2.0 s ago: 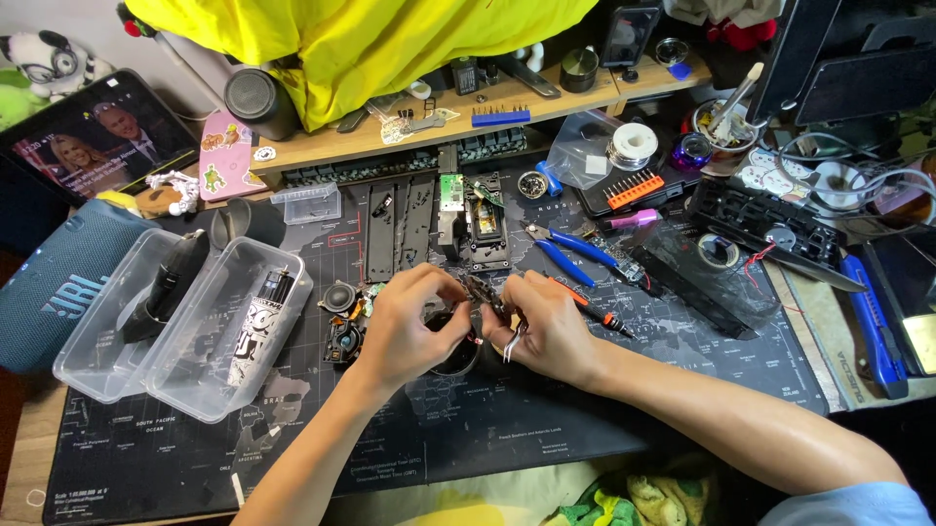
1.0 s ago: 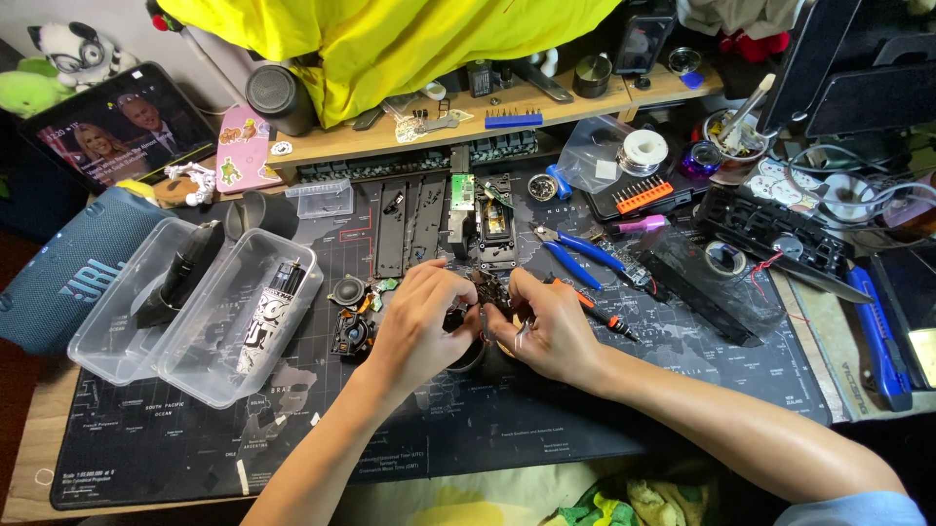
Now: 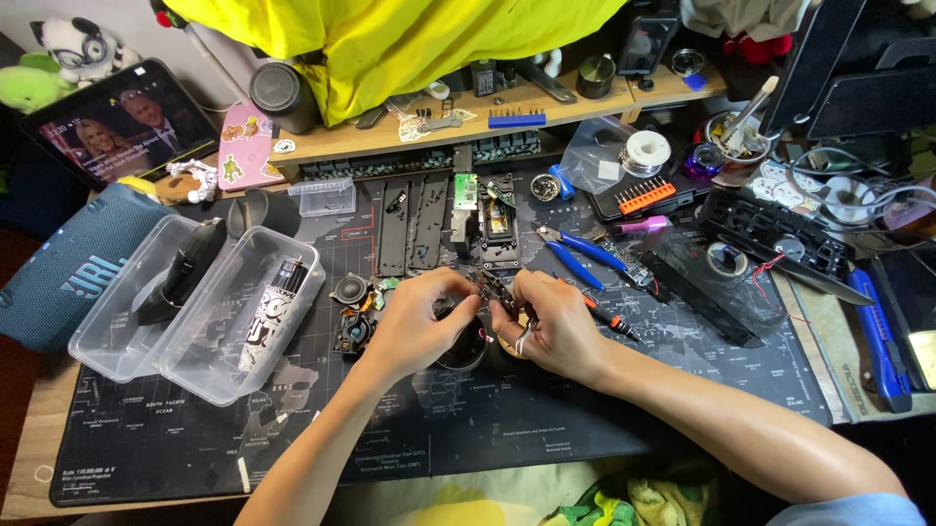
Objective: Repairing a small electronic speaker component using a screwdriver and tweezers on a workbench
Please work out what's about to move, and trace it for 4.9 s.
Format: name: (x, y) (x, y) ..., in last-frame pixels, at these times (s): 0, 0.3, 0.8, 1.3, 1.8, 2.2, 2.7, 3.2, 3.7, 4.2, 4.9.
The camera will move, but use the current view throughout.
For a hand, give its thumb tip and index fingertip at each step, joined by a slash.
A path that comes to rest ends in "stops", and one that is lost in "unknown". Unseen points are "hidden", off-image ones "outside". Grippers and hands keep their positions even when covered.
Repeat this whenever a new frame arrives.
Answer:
round black circuit board: (496, 289) (501, 282) (487, 267) (505, 263) (518, 324) (529, 377) (524, 401) stops
gold round speaker cap: (513, 342) (513, 342) (513, 342) (513, 342) (513, 342) (513, 342) (513, 342) (516, 324) (489, 308) (488, 306) (487, 300)
cylindrical speaker body with black driver: (461, 339) (459, 339) (390, 308) stops
metal tweezers: (524, 335) (529, 327) hidden hidden hidden hidden (525, 245) (547, 235) (520, 279) (504, 288) (501, 288)
left hand: (476, 299)/(478, 302) (478, 300)/(478, 304) (483, 299)/(481, 271) (523, 367)/(485, 247) (514, 344)/(502, 256) (538, 399)/(537, 331) (547, 371)/(529, 341) (536, 346)/(521, 285) (510, 333)/(482, 277) (507, 344)/(473, 278) (507, 343)/(472, 273)
right hand: (490, 307)/(522, 314) (499, 296)/(524, 303) (499, 281)/(509, 280) (508, 269)/(514, 267) (507, 298)/(511, 293) (522, 269)/(508, 260) (536, 257)/(507, 232) (536, 244)/(521, 227) (520, 287)/(518, 280) (517, 295)/(519, 288) (516, 291)/(517, 289)

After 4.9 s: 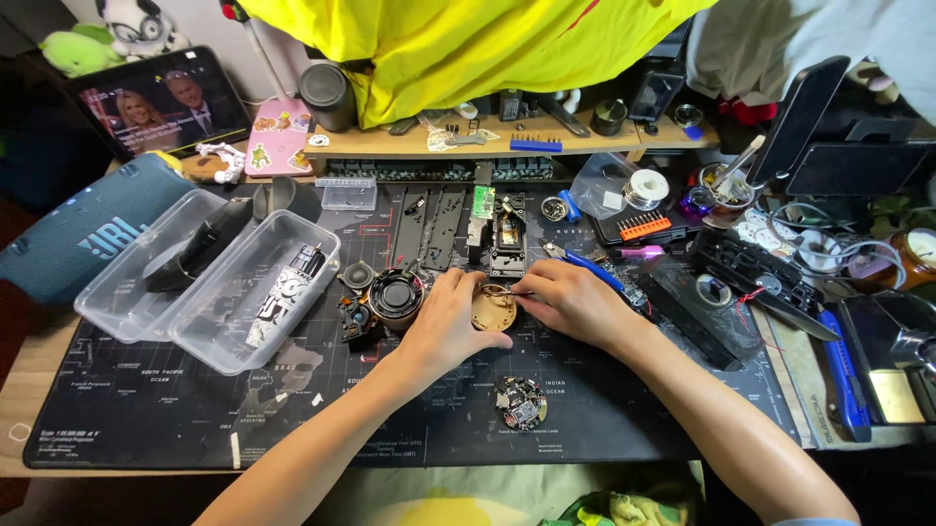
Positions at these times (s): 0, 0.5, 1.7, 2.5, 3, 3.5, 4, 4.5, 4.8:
gold round speaker cap: (491, 308) (492, 308) (506, 304) stops
metal tweezers: (510, 294) (512, 292) (519, 292) (529, 284) (522, 291) stops
left hand: (510, 348)/(482, 279) (511, 347)/(482, 278) (520, 332)/(492, 273) (524, 336)/(495, 274) stops

